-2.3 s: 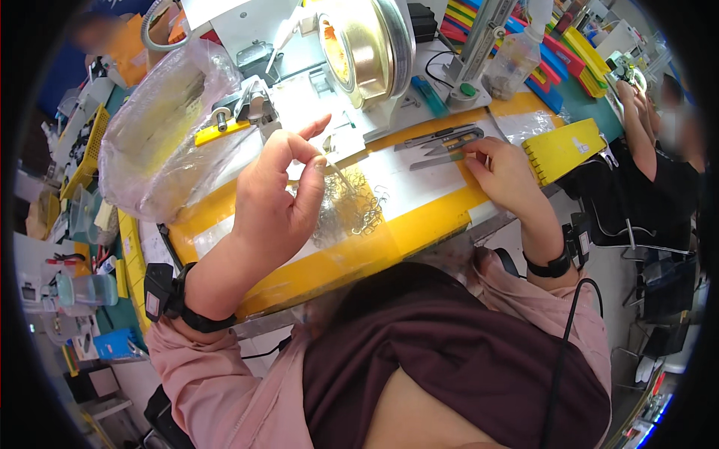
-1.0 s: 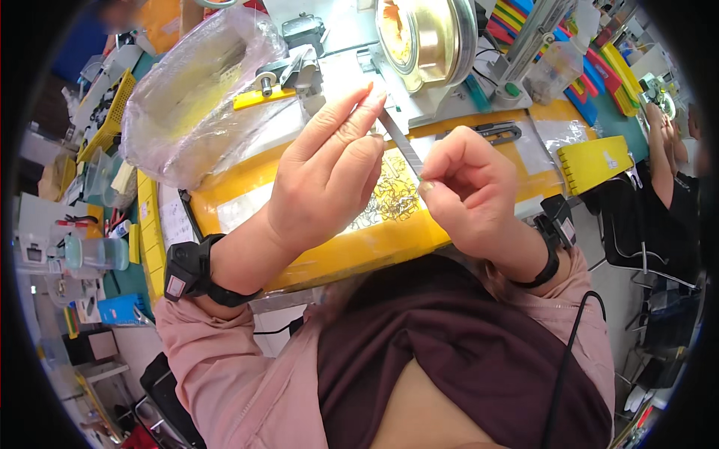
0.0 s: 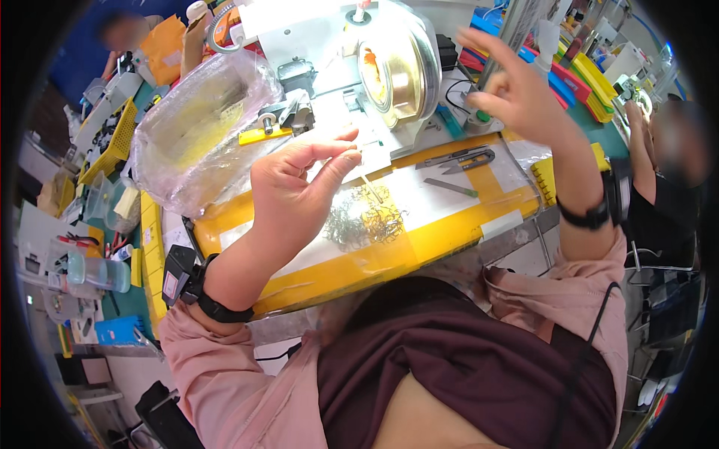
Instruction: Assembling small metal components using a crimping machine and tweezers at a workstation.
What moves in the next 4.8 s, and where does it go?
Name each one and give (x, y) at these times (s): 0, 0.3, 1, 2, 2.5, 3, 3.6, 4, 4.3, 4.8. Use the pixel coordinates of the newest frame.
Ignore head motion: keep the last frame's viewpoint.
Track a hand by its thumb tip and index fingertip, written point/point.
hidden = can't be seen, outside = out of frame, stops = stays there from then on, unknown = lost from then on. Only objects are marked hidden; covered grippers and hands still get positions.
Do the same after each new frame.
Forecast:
bent metal hook with fishing line: hidden (502, 15) (517, 263) hidden hidden hidden hidden hidden hidden hidden
left hand: (353, 159)/(355, 153) (311, 132)/(298, 99) (478, 235)/(495, 199) (430, 160)/(430, 152) (333, 106)/(329, 109) (413, 123)/(411, 117) (511, 184)/(508, 73) (429, 190)/(448, 171) (377, 151)/(385, 150) (394, 202)/(396, 198)
right hand: (474, 95)/(474, 77) (495, 44)/(496, 54) (527, 257)/(532, 251) (606, 123)/(601, 128) (510, 94)/(506, 92) (605, 188)/(602, 183) (528, 125)/(533, 130) unknown

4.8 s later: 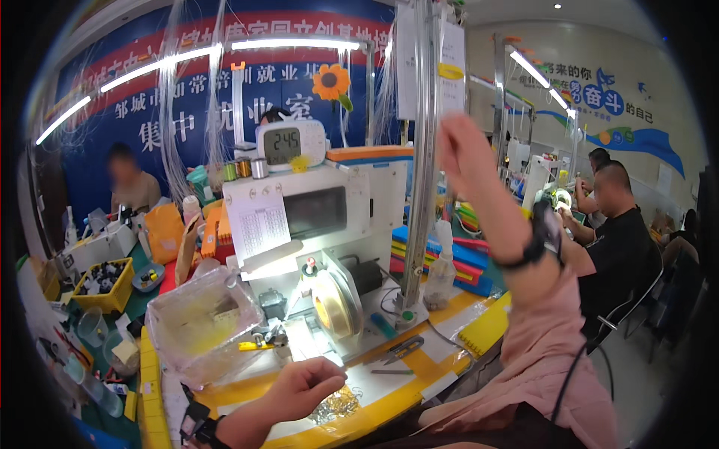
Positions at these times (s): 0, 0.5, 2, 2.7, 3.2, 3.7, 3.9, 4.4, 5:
left hand: (343, 380)/(344, 378) (229, 388)/(228, 382) (333, 356)/(314, 317) (238, 397)/(229, 364) (192, 388)/(187, 378) (252, 404)/(248, 394) (320, 412)/(328, 401) (328, 409)/(330, 405) (287, 339)/(291, 337)
right hand: (449, 118)/(448, 136) (431, 265)/(430, 268) (399, 282)/(397, 287) (409, 338)/(413, 343) (361, 374)/(360, 370) (361, 373)/(360, 369) (350, 405)/(344, 399) (348, 409)/(349, 405) (352, 377)/(354, 380)

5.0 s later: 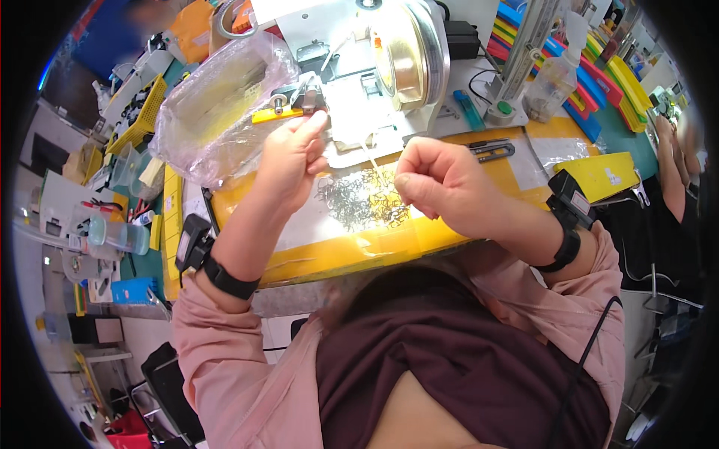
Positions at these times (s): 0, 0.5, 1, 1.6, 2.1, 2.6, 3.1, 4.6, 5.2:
yellow-handled cutter lever: (275, 114) (275, 114) (275, 114) (275, 114) (275, 114) (275, 114) hidden (288, 124) (304, 126)
left hand: (318, 115)/(328, 114) (316, 105)/(316, 110) (231, 112)/(253, 117) (279, 142)/(253, 104) (299, 158)/(258, 112) (291, 161)/(270, 117) (346, 128)/(340, 131) (287, 133)/(272, 80) (293, 159)/(268, 118)
right hand: (402, 182)/(405, 187) (414, 208)/(422, 208) (318, 103)/(324, 107) (332, 75)/(323, 77) (333, 92)/(321, 95) (347, 233)/(335, 139) (396, 313)/(371, 296) (320, 69)/(326, 78) (332, 119)/(322, 105)

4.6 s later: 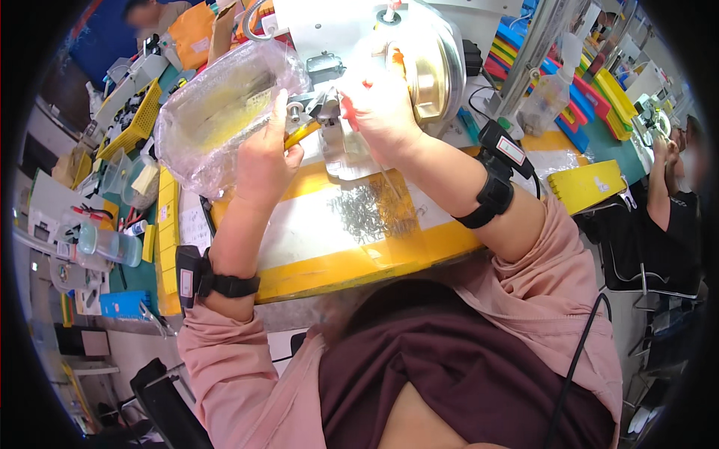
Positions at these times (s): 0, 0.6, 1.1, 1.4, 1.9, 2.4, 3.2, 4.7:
yellow-handled cutter lever: (300, 135) (315, 138) stops
thin wooden stick: (389, 182) (389, 182) (389, 182) (389, 182) (389, 182) (389, 182) hidden (441, 173)
left hand: (293, 145)/(284, 90) (301, 172)/(274, 129) (307, 156)/(273, 99) (278, 117)/(289, 73) (330, 84)/(346, 85) (347, 179)/(348, 176) (296, 59)/(298, 55) (337, 146)/(334, 144)
right hand: (335, 81)/(341, 91) (348, 131)/(335, 118) (338, 98)/(341, 99) (338, 87)/(340, 98) (338, 90)/(343, 86) (341, 107)/(332, 112) (359, 140)/(352, 131) (442, 173)/(433, 167)

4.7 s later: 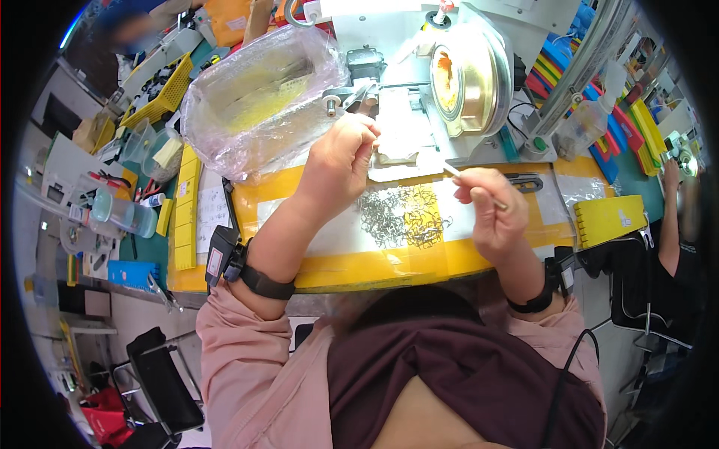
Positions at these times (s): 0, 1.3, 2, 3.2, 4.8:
flat metal file with green end: hidden (504, 208) (504, 208) (493, 204) (478, 199)
thin wooden stick: (474, 186) (434, 190) (426, 199) (409, 185) (409, 185)
left hand: (372, 143)/(369, 140) (365, 144)/(362, 143) (294, 77)/(294, 85) (321, 115)/(319, 107) (318, 54)/(311, 71)
right hand: (477, 187)/(468, 179) (440, 211)/(438, 190) (434, 235)/(429, 201) (517, 212)/(522, 208) (495, 215)/(488, 203)

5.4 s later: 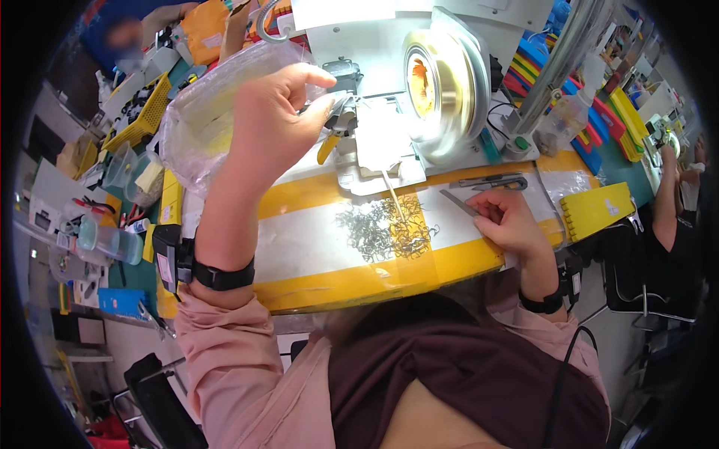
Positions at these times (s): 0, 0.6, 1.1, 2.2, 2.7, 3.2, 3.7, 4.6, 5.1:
flat metal file with green end: (461, 204) (462, 205) (427, 211) hidden (465, 209) hidden hidden hidden hidden
left hand: (321, 102)/(321, 91) (335, 99)/(328, 96) (300, 83)/(301, 91) (258, 76)/(262, 76) (253, 79)/(239, 60) (235, 69)/(237, 53) (307, 88)/(308, 116) (182, 52)/(181, 27) (251, 75)/(262, 96)
right hand: (480, 220)/(472, 210) (482, 220)/(473, 208) (444, 237)/(446, 234) (369, 141)/(376, 143) (485, 221)/(485, 219) (365, 119)/(367, 112) (359, 100)/(363, 107) (367, 87)/(376, 107) (369, 90)/(372, 106)

